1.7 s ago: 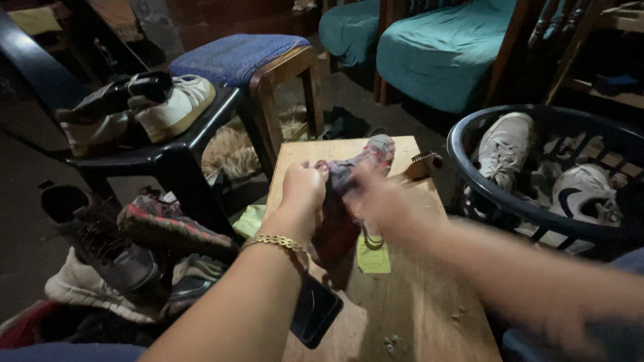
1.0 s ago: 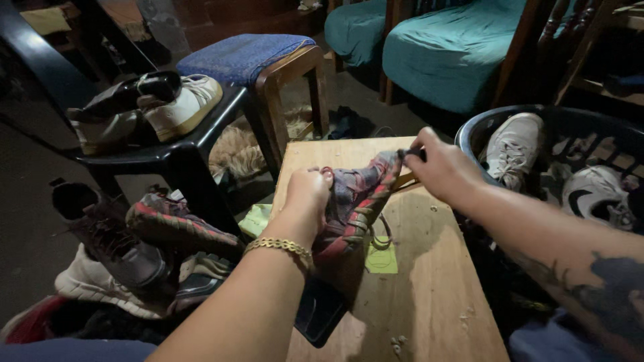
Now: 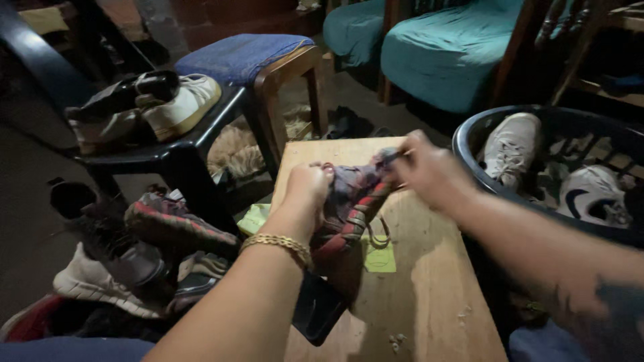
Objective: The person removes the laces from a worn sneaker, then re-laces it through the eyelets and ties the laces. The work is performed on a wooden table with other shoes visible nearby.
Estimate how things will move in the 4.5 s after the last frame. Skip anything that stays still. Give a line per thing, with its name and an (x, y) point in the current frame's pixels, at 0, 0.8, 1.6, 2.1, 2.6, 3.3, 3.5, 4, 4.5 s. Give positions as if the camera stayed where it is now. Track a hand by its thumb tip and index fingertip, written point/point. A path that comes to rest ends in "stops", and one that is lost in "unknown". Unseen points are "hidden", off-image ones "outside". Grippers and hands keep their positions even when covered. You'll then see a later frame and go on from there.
grey and pink sneaker: (350, 201) (375, 197) (385, 237) (375, 229) (389, 220) (383, 220) (378, 221) (381, 218) (379, 214)
small black sponge: (394, 157) (444, 162) (390, 184) (402, 162) (379, 166) (379, 155) (371, 165) (391, 132) (360, 132)
pink shoelace: (378, 233) (372, 233) (369, 203) (367, 188) (342, 185) (306, 181) (301, 180) (309, 180) (309, 179)
left hand: (330, 169)/(334, 164) (345, 190)/(358, 143) (359, 168)/(345, 186) (349, 193)/(348, 196) (352, 191)/(367, 168) (350, 190)/(363, 171) (345, 190)/(357, 169) (358, 191)/(367, 162) (360, 189)/(369, 163)
right hand: (386, 162)/(391, 150) (450, 160)/(446, 172) (399, 183)/(390, 192) (407, 164)/(402, 173) (374, 171)/(385, 160) (376, 160)/(388, 151) (367, 169)/(378, 159) (382, 137)/(393, 129) (364, 137)/(370, 131)

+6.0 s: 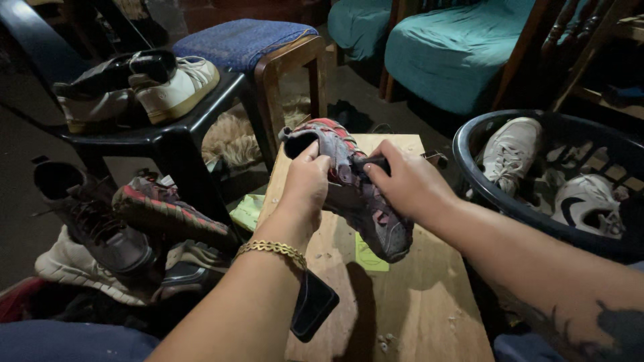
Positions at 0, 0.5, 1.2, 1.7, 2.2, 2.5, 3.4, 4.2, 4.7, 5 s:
grey and pink sneaker: (350, 186) (340, 182) (339, 187) (355, 214) (364, 221) (367, 217) (336, 216) (358, 197) (348, 208) (352, 204)
small black sponge: (372, 164) (393, 166) (384, 185) (388, 184) (398, 205) (418, 191) hidden (411, 196) stops
pink shoelace: hidden hidden hidden (371, 197) (376, 197) (375, 190) (369, 200) (417, 197) (389, 212) (417, 187)
left hand: (329, 159)/(341, 142) (314, 158)/(322, 144) (310, 164)/(313, 156) (327, 159)/(329, 170) (349, 184)/(349, 177) (336, 209)/(329, 190) (319, 205)/(306, 203) (311, 180)/(322, 173) (303, 179)/(308, 169) (305, 179)/(314, 172)
right hand: (366, 167)/(375, 159) (386, 167)/(400, 162) (379, 194)/(386, 182) (399, 182)/(388, 188) (404, 201)/(400, 213) (420, 190)/(421, 197) (345, 190)/(343, 182) (423, 190)/(412, 191) (394, 238)/(395, 232) (421, 155)/(420, 171)

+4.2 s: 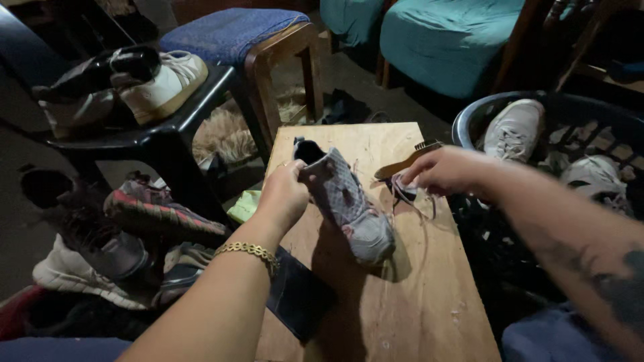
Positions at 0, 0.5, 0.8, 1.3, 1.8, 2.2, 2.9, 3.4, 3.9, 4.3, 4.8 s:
grey and pink sneaker: (344, 201) (335, 213) (338, 208) (354, 210) (354, 210) (354, 210) (354, 210) (354, 210) (354, 210) (346, 203) (348, 198)
pink shoelace: (411, 193) (383, 210) (409, 184) (411, 179) (396, 157) (382, 214) (402, 212) (392, 204) (412, 193) (404, 212) (401, 216)
left hand: (301, 182)/(311, 174) (292, 181)/(298, 171) (294, 181)/(304, 173) (311, 167)/(303, 143) (336, 166)/(345, 172) (271, 178)/(285, 172) (302, 152)/(306, 147) (346, 175)/(340, 166) (348, 213)/(346, 208) (368, 229)/(368, 218) (379, 222)/(383, 217)
right hand: (416, 186)/(405, 187) (389, 235)/(390, 229) (412, 150)/(412, 166) (409, 142)/(402, 151) (420, 141)/(412, 144) (432, 151)/(420, 153) (482, 90)/(482, 91) (378, 162)/(371, 155) (461, 106)/(465, 107) (394, 214)/(393, 209) (389, 217)/(385, 210)

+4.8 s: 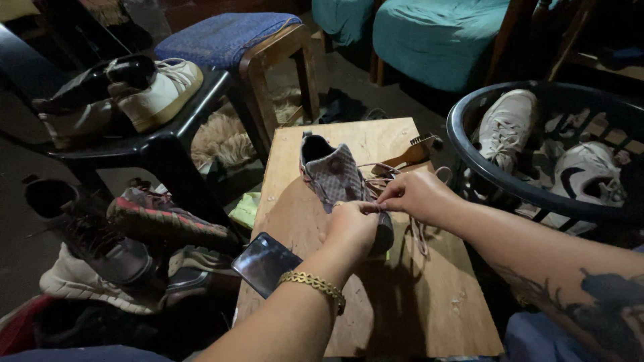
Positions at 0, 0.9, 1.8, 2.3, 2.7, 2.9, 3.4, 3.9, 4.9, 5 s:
grey and pink sneaker: (342, 189) (342, 187) (319, 209) (323, 216) (310, 219) (312, 218) (339, 221) stops
pink shoelace: (397, 206) (393, 202) (376, 206) (389, 191) (393, 192) (390, 190) (356, 219) (356, 218) (353, 206) (348, 198)
left hand: (376, 213)/(380, 208) (367, 204)/(356, 202) (336, 225)/(341, 222) (339, 235)/(334, 230) (332, 233)/(326, 217) (329, 227)/(322, 217) (201, 185)/(210, 185) (284, 186)/(288, 175) (303, 148)/(323, 150) (282, 127)/(301, 130)
right hand: (385, 208)/(382, 201) (384, 213)/(382, 205) (351, 207)/(354, 209) (351, 229)/(350, 221) (346, 234)/(343, 225) (347, 236)/(341, 226) (408, 181)/(394, 175) (381, 199)/(383, 188) (392, 233)/(384, 246) (409, 244)/(406, 256)

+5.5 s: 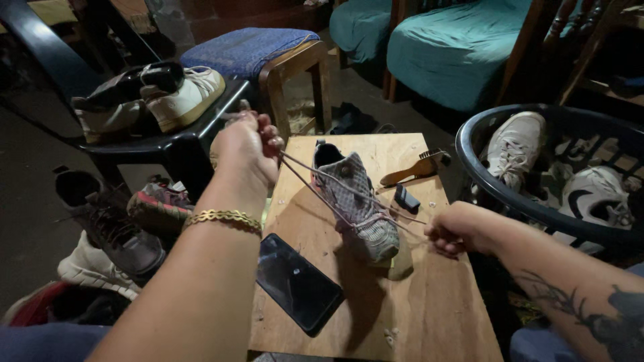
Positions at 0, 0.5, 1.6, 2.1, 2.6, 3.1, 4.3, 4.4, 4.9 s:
pink shoelace: (352, 201) (343, 183) (379, 227) (374, 213) (379, 216) (379, 218) (374, 219) (373, 219) (347, 171)
left hand: (247, 106)/(254, 107) (301, 94)/(314, 99) (363, 160)/(379, 170) (324, 161)/(345, 158) (326, 160)/(339, 166) (328, 145)/(333, 134) (348, 160)/(356, 155) (350, 159)/(356, 155) (233, 98)/(246, 96)
right hand: (430, 229)/(429, 234) (346, 219)/(347, 219) (367, 150)/(361, 163) (384, 173)/(371, 173) (373, 160)/(376, 172) (354, 177)/(355, 164) (359, 164)/(359, 171) (359, 164)/(359, 171) (385, 207)/(391, 214)

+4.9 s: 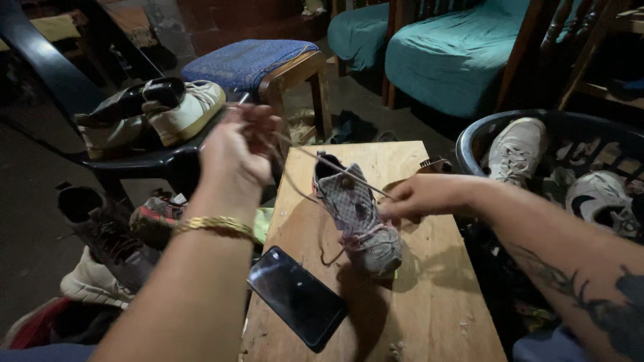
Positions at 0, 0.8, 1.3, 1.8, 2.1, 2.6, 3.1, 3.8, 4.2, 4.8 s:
pink shoelace: (347, 181) (301, 191) (320, 181) (352, 209) (354, 200) (384, 234) (386, 230) (398, 230) (391, 230) (379, 233)
left hand: (234, 113)/(246, 110) (234, 111)/(233, 105) (120, 143)/(127, 139) (325, 179)/(333, 183) (293, 145)/(296, 144) (348, 125)/(356, 125) (277, 171)/(287, 159) (359, 243)/(354, 233) (330, 258)/(344, 258) (351, 229)/(334, 243)
right hand: (386, 216)/(393, 223) (289, 226)/(306, 162) (375, 177)/(371, 180) (367, 165)/(361, 178) (391, 155)/(377, 166) (369, 169)/(352, 165) (443, 152)/(433, 145) (399, 190)/(390, 191) (400, 182)/(398, 185) (360, 220)/(359, 217)

